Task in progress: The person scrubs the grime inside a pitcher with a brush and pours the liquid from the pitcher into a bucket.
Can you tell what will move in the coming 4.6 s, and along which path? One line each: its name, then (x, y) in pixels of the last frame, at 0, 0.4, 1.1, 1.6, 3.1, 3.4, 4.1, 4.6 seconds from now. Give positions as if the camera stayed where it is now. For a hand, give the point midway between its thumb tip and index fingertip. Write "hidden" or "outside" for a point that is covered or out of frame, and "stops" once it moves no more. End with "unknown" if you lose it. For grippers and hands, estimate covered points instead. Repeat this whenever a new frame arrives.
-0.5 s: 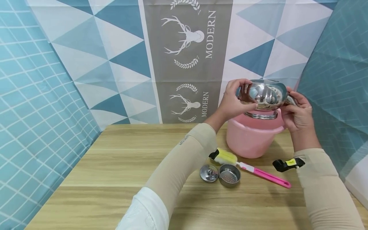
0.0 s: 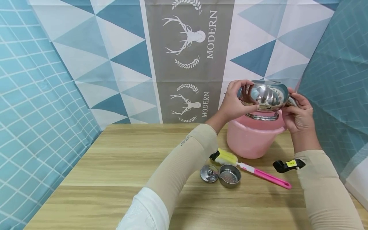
stainless steel teapot pitcher: (264, 97) (264, 97) (261, 98) (259, 100) (243, 106) (237, 109) (217, 118) (198, 127)
left hand: (254, 95) (254, 92) (247, 90) (242, 90) (226, 97) (219, 101) (200, 110) (181, 120)
right hand: (287, 99) (285, 99) (283, 97) (283, 95) (269, 99) (262, 102) (240, 111) (218, 118)

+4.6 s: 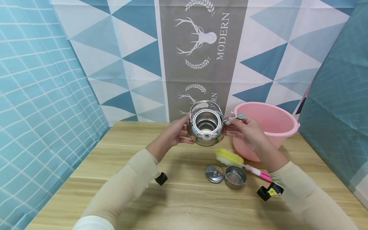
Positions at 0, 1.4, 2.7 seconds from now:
stainless steel teapot pitcher: (206, 127) (185, 147) (185, 147)
left hand: (190, 119) (172, 141) (170, 143)
right hand: (227, 119) (198, 144) (196, 145)

